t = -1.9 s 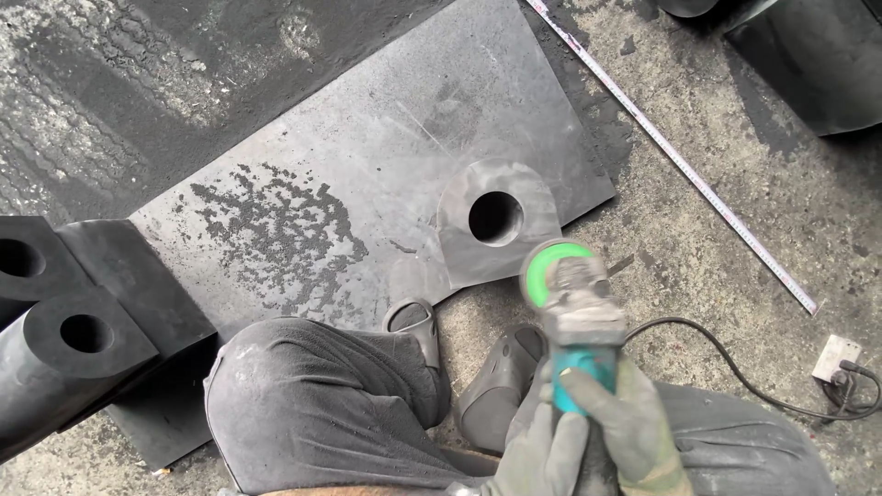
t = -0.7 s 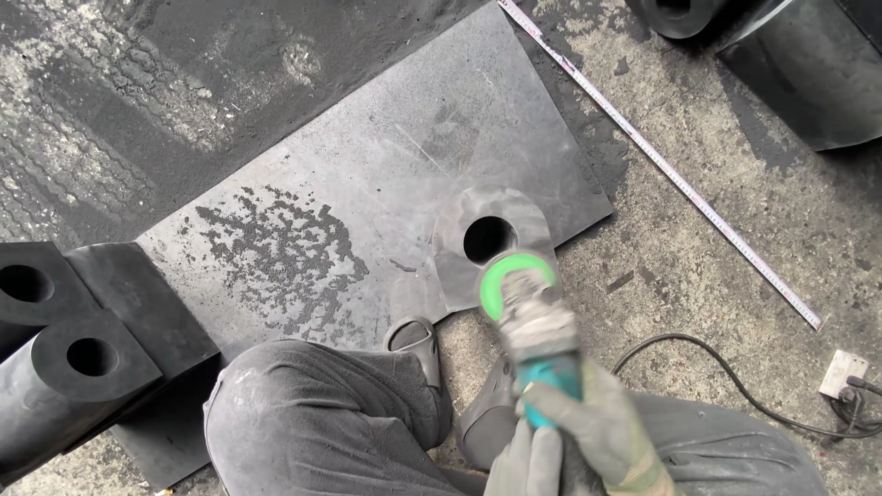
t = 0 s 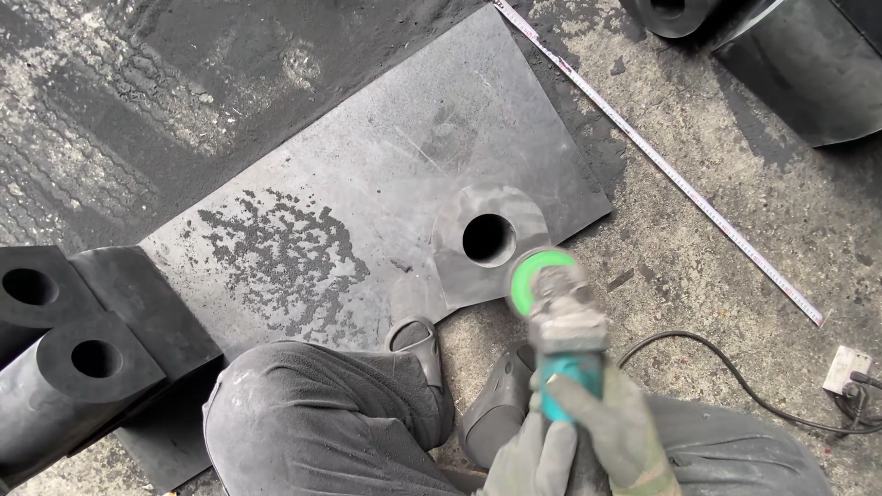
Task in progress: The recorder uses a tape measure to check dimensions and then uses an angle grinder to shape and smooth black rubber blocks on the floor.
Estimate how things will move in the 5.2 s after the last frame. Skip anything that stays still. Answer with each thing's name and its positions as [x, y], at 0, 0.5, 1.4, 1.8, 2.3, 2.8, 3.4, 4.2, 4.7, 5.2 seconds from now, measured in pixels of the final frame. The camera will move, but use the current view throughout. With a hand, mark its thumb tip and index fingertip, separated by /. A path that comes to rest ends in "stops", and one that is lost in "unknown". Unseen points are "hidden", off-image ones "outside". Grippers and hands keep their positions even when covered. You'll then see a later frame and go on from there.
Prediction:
teal angle grinder with green disc: [569, 347] [528, 369] [548, 355] [692, 326] [629, 305] [580, 340] [560, 338] [573, 312] [565, 320] [556, 329]
black D-shaped rubber block with hole: [489, 244] [489, 244] [489, 244] [489, 244] [470, 222] [485, 213] stops
left hand: [576, 449]/[568, 426] [557, 455]/[542, 433] [570, 455]/[556, 412] [638, 424]/[600, 374] [451, 208]/[419, 193] [480, 192]/[497, 144] [472, 191]/[469, 163] [466, 176]/[463, 164] stops
right hand: [553, 381]/[545, 365] [529, 410]/[527, 380] [542, 398]/[534, 374] [663, 352]/[667, 329] [605, 333]/[619, 303] [552, 376]/[585, 323] [534, 369]/[569, 321] [544, 342]/[572, 302] [540, 352]/[570, 313] [538, 361]/[564, 312]

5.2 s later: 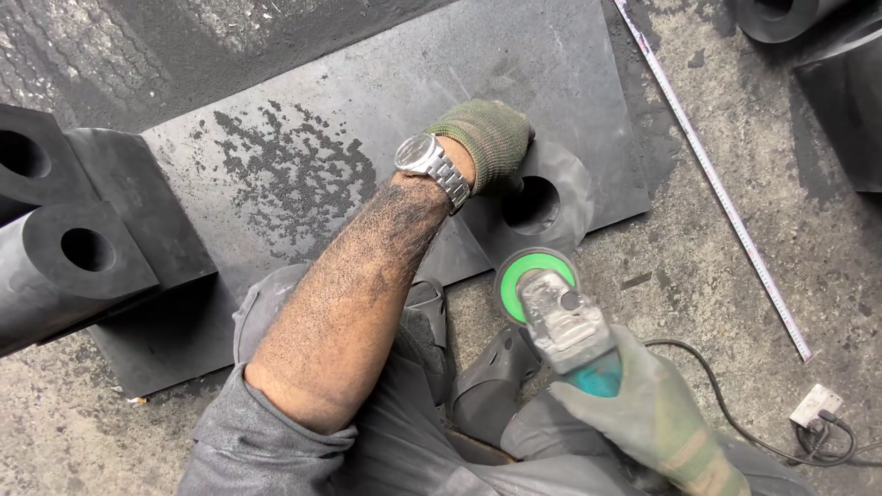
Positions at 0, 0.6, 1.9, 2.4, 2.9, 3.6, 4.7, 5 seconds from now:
teal angle grinder with green disc: [580, 353] [625, 305] [612, 331] [634, 324] [701, 307] [571, 381] [618, 344] [585, 368]
black D-shaped rubber block with hole: [528, 208] [527, 216] [529, 214] [528, 213] [522, 213] [530, 243] stops
left hand: [511, 160]/[509, 151] [503, 170]/[504, 157] [501, 175]/[513, 155] [496, 174]/[503, 156] [504, 194]/[482, 157] [534, 202]/[556, 180] [515, 206]/[530, 179] [516, 198]/[527, 176]
right hand: [556, 384]/[590, 335] [586, 338]/[624, 306] [580, 370]/[607, 326] [592, 361]/[623, 320] [662, 332]/[675, 315] [557, 422]/[587, 352] [585, 379]/[616, 343] [572, 407]/[588, 352]

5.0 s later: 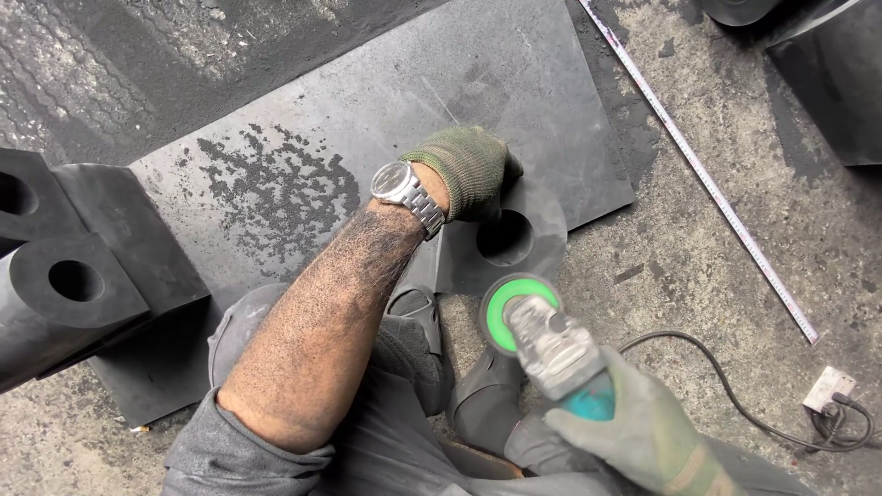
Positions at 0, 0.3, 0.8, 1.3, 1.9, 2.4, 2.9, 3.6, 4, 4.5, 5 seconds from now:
teal angle grinder with green disc: [569, 372] [609, 354] [574, 379] [585, 379] [603, 351] [583, 365] [617, 361] [583, 372] [564, 387] [589, 366] [592, 355]
black D-shaped rubber block with hole: [502, 241] [498, 244] [497, 241] [496, 247] [492, 245] [500, 245] [486, 231] [479, 248] [477, 250] [474, 250] [466, 251]
left hand: [492, 201]/[503, 178] [490, 207]/[506, 179] [490, 204]/[499, 180] [488, 204]/[491, 184] [485, 205]/[493, 182] [490, 223]/[473, 192] [484, 199]/[464, 156] [484, 170]/[488, 168] [483, 171]/[489, 167] [480, 175]/[490, 170] [482, 178]/[494, 174]
right hand: [553, 413]/[574, 356] [570, 391]/[602, 347] [562, 424]/[585, 362] [573, 426]/[599, 355] [573, 398]/[604, 345] [572, 411]/[593, 347] [591, 411]/[615, 354] [564, 422]/[593, 348] [557, 437]/[577, 368] [560, 418]/[590, 355] [564, 407]/[595, 340]

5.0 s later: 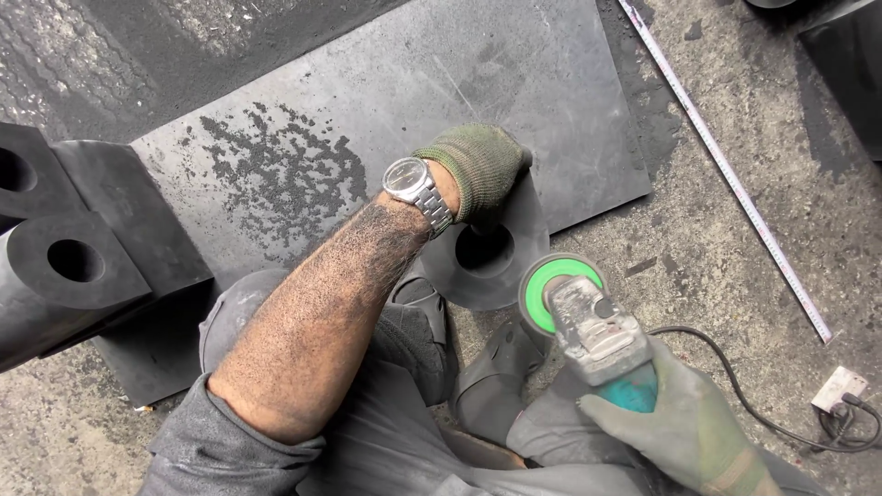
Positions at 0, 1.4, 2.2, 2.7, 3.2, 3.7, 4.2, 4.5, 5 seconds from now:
teal angle grinder with green disc: [611, 358] [577, 373] [569, 376] [561, 371] [575, 343] [631, 289] [651, 277] [620, 328] [632, 338]
left hand: [505, 170]/[517, 167] [490, 207]/[505, 182] [491, 206]/[523, 191] [496, 196]/[525, 185] [493, 177]/[490, 175] [495, 169]/[493, 168] [496, 169]/[494, 169] [500, 165]/[496, 163] [483, 152]/[484, 147]
right hand: [580, 411]/[614, 343] [571, 420]/[586, 352] [565, 427]/[582, 351] [561, 420]/[584, 341] [563, 401]/[580, 327] [598, 344]/[619, 298] [619, 343]/[648, 296] [605, 385]/[619, 315] [610, 393]/[633, 327]

